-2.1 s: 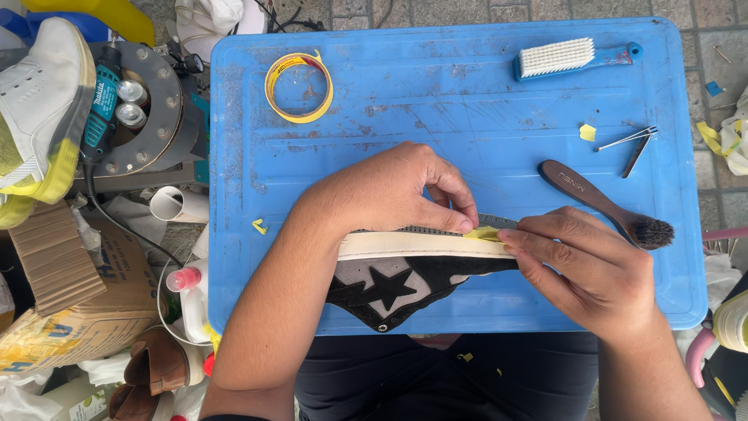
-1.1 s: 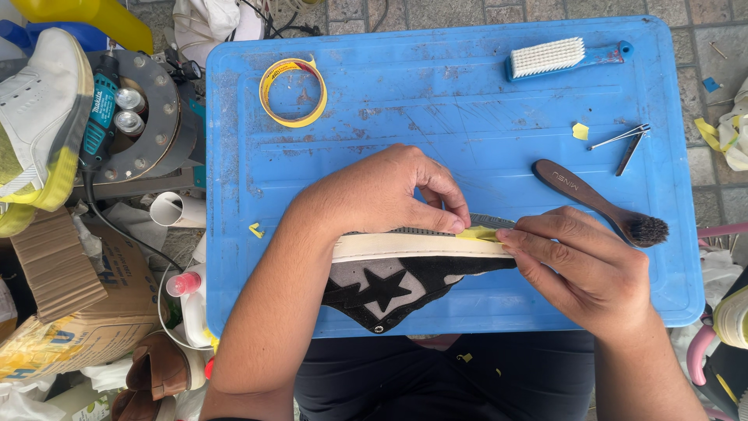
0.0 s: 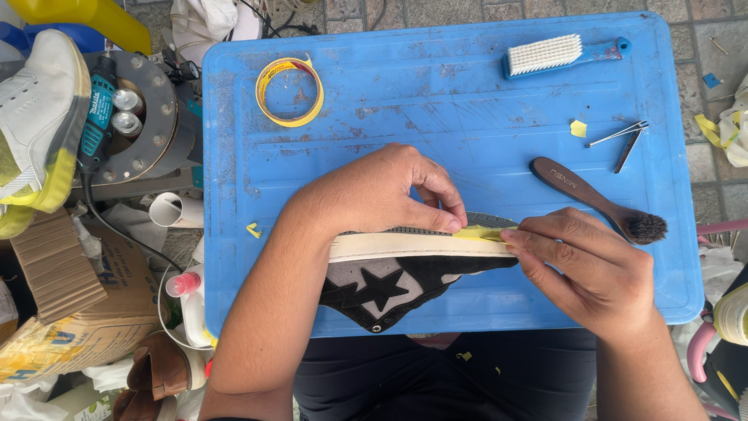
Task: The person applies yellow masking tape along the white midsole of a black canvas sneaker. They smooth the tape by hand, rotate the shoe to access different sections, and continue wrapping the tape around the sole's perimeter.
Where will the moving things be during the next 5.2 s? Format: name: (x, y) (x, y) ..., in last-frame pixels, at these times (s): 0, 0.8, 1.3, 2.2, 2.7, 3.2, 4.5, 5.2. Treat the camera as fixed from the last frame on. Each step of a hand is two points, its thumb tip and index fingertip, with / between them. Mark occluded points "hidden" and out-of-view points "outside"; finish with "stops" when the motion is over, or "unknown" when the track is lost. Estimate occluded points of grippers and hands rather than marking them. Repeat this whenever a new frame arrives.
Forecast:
right hand: (511, 249)/(512, 230) (512, 248)/(513, 231) (512, 250)/(515, 234) (513, 252)/(518, 236) (512, 257)/(518, 244) stops

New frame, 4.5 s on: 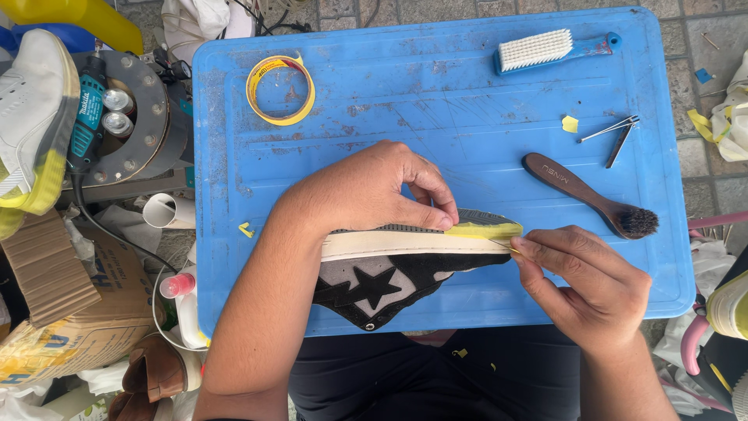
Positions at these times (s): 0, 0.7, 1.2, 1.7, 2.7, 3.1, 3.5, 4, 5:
black sneaker with star and white midsole: (378, 270) (376, 269) (376, 269) (374, 268) (374, 267) (375, 279) (350, 252) (343, 252) (344, 244)
small blade with yellow taped grip: (511, 248) (514, 251) (511, 250) (509, 251) (490, 251) (526, 257) (552, 248) (550, 246) (550, 242)
left hand: (451, 230)/(456, 216) (449, 231)/(454, 217) (448, 229)/(451, 216) (446, 229)/(452, 215) (443, 228)/(447, 218) (465, 261)/(470, 236) (478, 257)/(465, 257) (447, 245)/(445, 229) (476, 234)/(494, 218)
right hand: (517, 253)/(522, 238) (513, 255)/(523, 240) (508, 255)/(514, 246) (506, 256)/(512, 245) (487, 259)/(502, 251) (523, 259)/(534, 251) (554, 254)/(559, 244) (553, 250)/(553, 246) (554, 245)/(551, 241)

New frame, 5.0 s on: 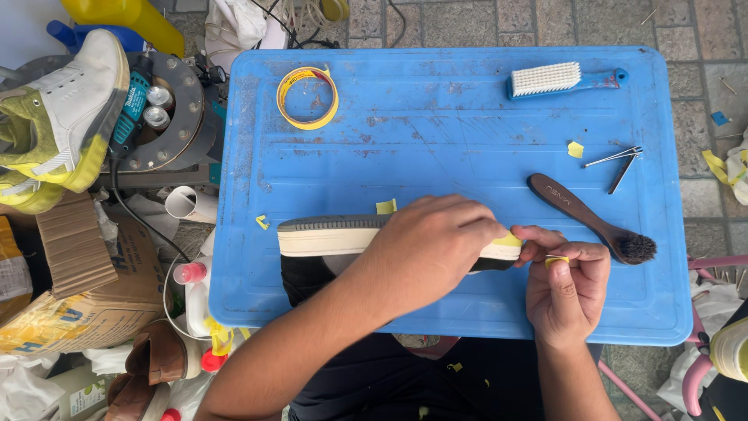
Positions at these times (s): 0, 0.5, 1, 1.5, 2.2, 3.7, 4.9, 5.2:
black sneaker with star and white midsole: (360, 246) (388, 265) (386, 268) (387, 267) (381, 264) (394, 270) (395, 256) (394, 245)
small blade with yellow taped grip: (556, 258) (552, 247) hidden hidden hidden (531, 248) stops
left hand: (485, 242)/(502, 229) (471, 265)/(471, 240) (462, 256)/(472, 242) (459, 260)/(464, 246) (467, 315)/(466, 266) (385, 290)/(383, 213) (333, 310)/(300, 213) (315, 275)/(305, 211)
right hand: (559, 262)/(557, 258) (548, 250)/(553, 250) (498, 258)/(490, 242) (508, 277)/(480, 244) (488, 320)/(503, 247) (477, 291)/(524, 266) (475, 259)/(516, 190) (515, 226)/(520, 181)

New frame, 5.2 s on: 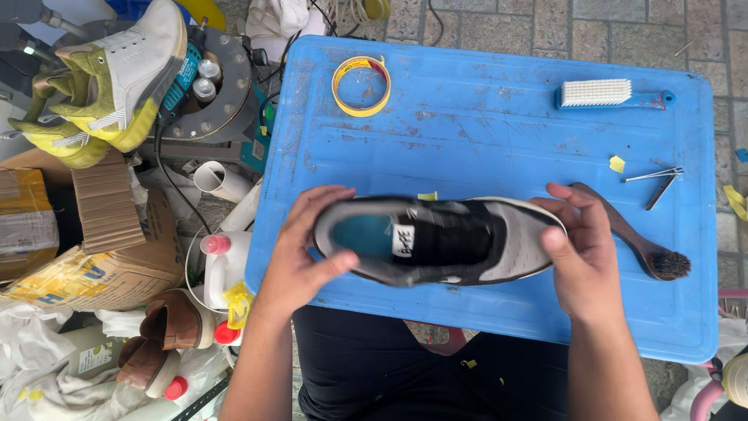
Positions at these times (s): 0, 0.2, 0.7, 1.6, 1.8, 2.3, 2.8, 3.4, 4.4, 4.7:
black sneaker with star and white midsole: (435, 240) (431, 229) (481, 229) (473, 237) (473, 240) (477, 250) (487, 232) (486, 215) stops
roll of yellow masking tape: (361, 85) (361, 85) (361, 85) (374, 86) (419, 106) (488, 164) (544, 157) (503, 167) (538, 294) (545, 280)
left hand: (357, 260)/(350, 198) (326, 204)/(329, 197) (403, 307)/(413, 283) (402, 103)/(363, 58) (427, 144)/(413, 53) (471, 215)/(478, 121) (451, 257)/(433, 144) (450, 156)/(451, 155) (504, 311)/(497, 303) (510, 301)/(499, 301)
right hand: (552, 235)/(558, 192) (565, 245)/(533, 195) (476, 287)/(515, 215) (503, 213)/(481, 193) (521, 173)/(500, 149) (492, 184)/(491, 145) (553, 183)/(575, 138) (517, 176)/(529, 152) (582, 282)/(582, 267) (575, 254)/(582, 238)

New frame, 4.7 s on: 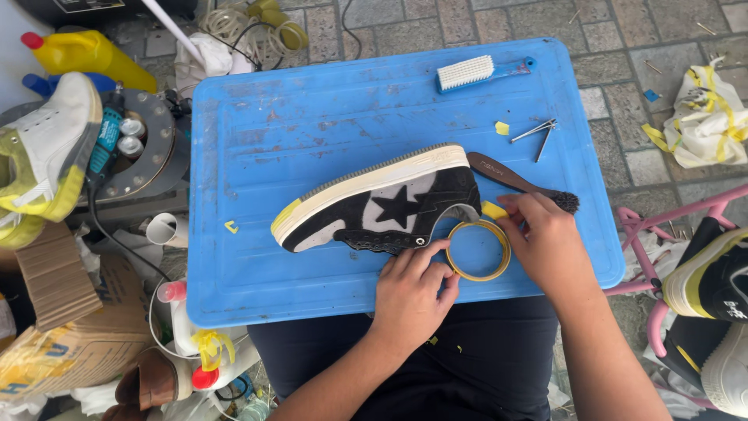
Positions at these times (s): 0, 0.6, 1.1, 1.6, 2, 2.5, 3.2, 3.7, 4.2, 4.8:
roll of yellow masking tape: (478, 250) (505, 235) (503, 236) (501, 235) (503, 217) (503, 217) (537, 229) (459, 168) (400, 140) (366, 160)
small blade with yellow taped grip: (493, 210) (508, 271) (499, 269) (494, 268) (494, 270) (555, 245) (560, 246) stops
left hand: (455, 278)/(443, 280) (482, 271)/(473, 268) (479, 270)/(470, 269) (476, 268)/(466, 270) (481, 270)/(470, 274) (231, 176)/(224, 174) (244, 189)/(234, 184) (411, 221)/(396, 182) (386, 182)/(376, 172) (356, 171)/(343, 174)
right hand: (502, 220)/(504, 204) (506, 281)/(512, 268) (499, 282)/(503, 267) (496, 282)/(500, 268) (501, 283)/(504, 268) (573, 249)/(578, 248) (560, 256)/(557, 239) (477, 209)/(481, 187) (414, 202)/(411, 168) (420, 177)/(410, 156)

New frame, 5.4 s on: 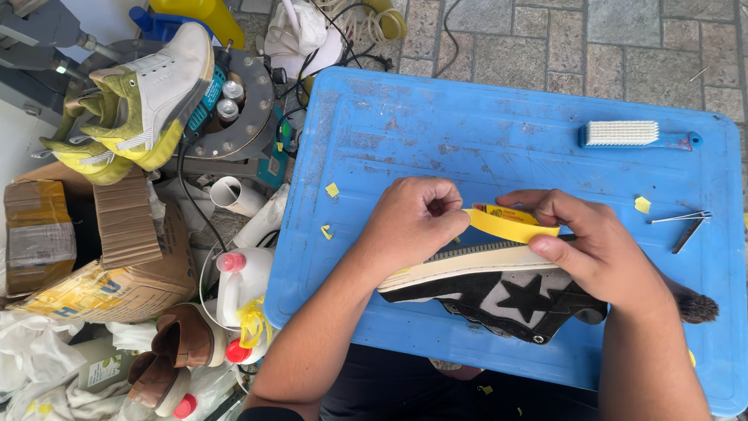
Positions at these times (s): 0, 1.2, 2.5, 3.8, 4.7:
black sneaker with star and white midsole: (500, 288) (489, 288) (484, 296) stops
roll of yellow masking tape: (512, 222) (496, 236) (491, 258) stops
left hand: (462, 218)/(448, 225) (430, 244)/(426, 245) (434, 263)/(422, 260) (437, 264)/(420, 261) (437, 268)/(418, 265)
right hand: (535, 240)/(546, 236) (513, 227)/(511, 205) (501, 241)/(504, 234) stops

